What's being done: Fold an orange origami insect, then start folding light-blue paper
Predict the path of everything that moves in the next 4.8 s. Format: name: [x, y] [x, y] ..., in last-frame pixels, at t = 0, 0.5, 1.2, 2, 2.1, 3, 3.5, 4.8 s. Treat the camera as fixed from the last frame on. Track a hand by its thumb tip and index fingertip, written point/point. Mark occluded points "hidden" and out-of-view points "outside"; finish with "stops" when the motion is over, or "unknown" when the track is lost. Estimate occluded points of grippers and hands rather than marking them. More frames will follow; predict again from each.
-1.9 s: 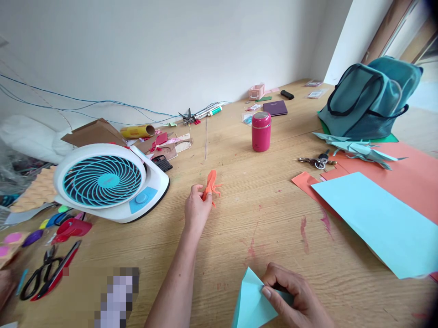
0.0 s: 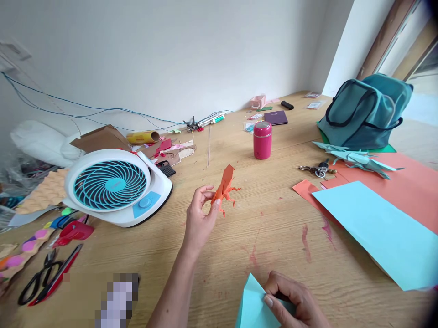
orange origami insect: [224, 187] [228, 190] [229, 196] [229, 196] [228, 196] [220, 197] [217, 199] [217, 201]
left hand: [218, 199]/[213, 189] [219, 204]/[215, 192] [219, 207]/[215, 197] [219, 208]/[215, 196] [219, 208]/[215, 196] [214, 207]/[211, 198] [214, 208]/[209, 198] [225, 213]/[215, 199]

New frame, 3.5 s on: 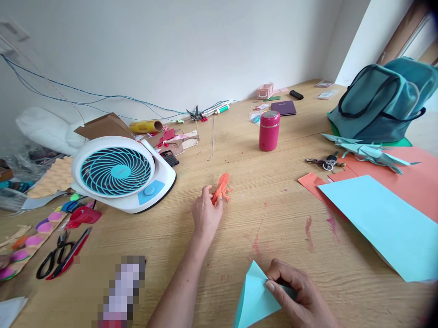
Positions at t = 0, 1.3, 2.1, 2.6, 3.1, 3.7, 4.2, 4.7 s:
folded light-blue paper: [255, 296] [256, 295] [256, 294] [257, 294] [257, 295] [258, 301] [257, 297] [265, 307]
left hand: [217, 198]/[213, 188] [228, 203]/[218, 190] [225, 202]/[220, 191] [226, 202]/[220, 193] [240, 231]/[240, 233] [267, 279]/[258, 287] [260, 271]/[251, 282] [263, 277]/[253, 290]

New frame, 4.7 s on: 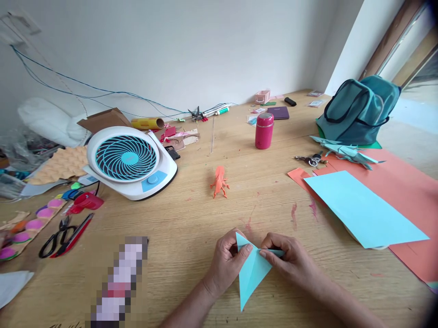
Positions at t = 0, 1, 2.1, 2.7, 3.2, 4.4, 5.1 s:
orange origami insect: [220, 180] [220, 180] [220, 180] [220, 180] [220, 180] [208, 167] [210, 170]
folded light-blue paper: [253, 268] [250, 252] [259, 249] [271, 235] [270, 233] [272, 242] [263, 231]
left hand: [253, 244]/[244, 256] [249, 240]/[244, 243] [253, 254]/[250, 258] [261, 239]/[261, 253] [250, 233]/[255, 248] [212, 171]/[203, 166] [234, 206]/[236, 208]
right hand: [258, 249]/[267, 261] [258, 233]/[259, 236] [260, 236]/[266, 249] [271, 226]/[278, 235] [274, 221]/[282, 229] [278, 228]/[282, 239] [270, 224]/[274, 233]

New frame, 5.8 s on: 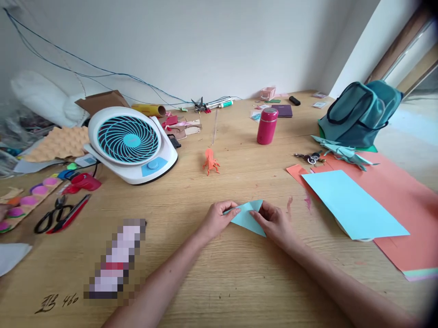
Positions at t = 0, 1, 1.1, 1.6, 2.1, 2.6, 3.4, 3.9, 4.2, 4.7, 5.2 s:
folded light-blue paper: [249, 217] [259, 214] [258, 213] [255, 223] [256, 219] [254, 218] [243, 217] [238, 222] [236, 221] [240, 225] [247, 228]
left hand: [242, 210]/[239, 217] [233, 201]/[232, 211] [232, 200]/[232, 209] [240, 212]/[239, 219] [238, 209]/[237, 216] [238, 209]/[234, 208] [235, 206]/[230, 202] [234, 208]/[228, 219] [238, 213]/[234, 221] [235, 209]/[243, 218] [243, 239]/[251, 227]
right hand: [248, 212]/[255, 219] [262, 198]/[268, 213] [262, 198]/[268, 213] [252, 211]/[257, 221] [256, 206]/[258, 218] [257, 206]/[257, 207] [256, 213]/[252, 212] [253, 219]/[251, 218] [250, 222]/[244, 224] [254, 227]/[250, 229] [269, 228]/[260, 232]

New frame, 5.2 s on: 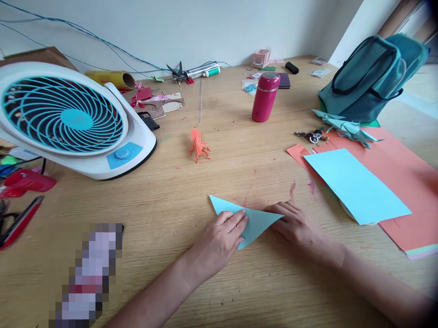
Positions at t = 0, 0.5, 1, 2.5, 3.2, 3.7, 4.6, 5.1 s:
folded light-blue paper: [246, 222] [247, 221] [250, 233] [251, 230] [252, 230] stops
left hand: [243, 235]/[251, 221] [257, 246]/[252, 215] [256, 250]/[253, 223] [255, 258]/[256, 219] [264, 261]/[259, 219] [267, 263]/[262, 221] [249, 248]/[254, 220] [251, 247]/[254, 221]
right hand: [272, 221]/[262, 225] [271, 217]/[263, 203] [271, 218]/[265, 207] [269, 215]/[266, 213] [270, 214]/[268, 210] [284, 203]/[272, 199] [272, 211]/[269, 201] [271, 212]/[268, 207]

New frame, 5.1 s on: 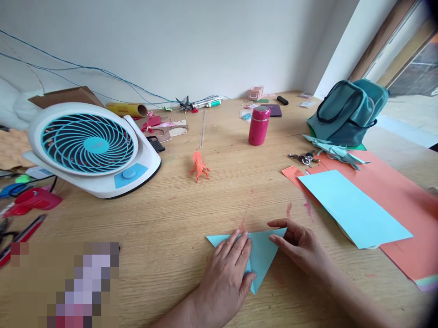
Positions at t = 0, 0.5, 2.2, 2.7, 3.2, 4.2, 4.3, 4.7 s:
folded light-blue paper: [254, 252] [254, 253] hidden [253, 248] [254, 249] [255, 250] [255, 248] [255, 243]
right hand: [270, 234]/[267, 228] [268, 238]/[273, 251] unknown

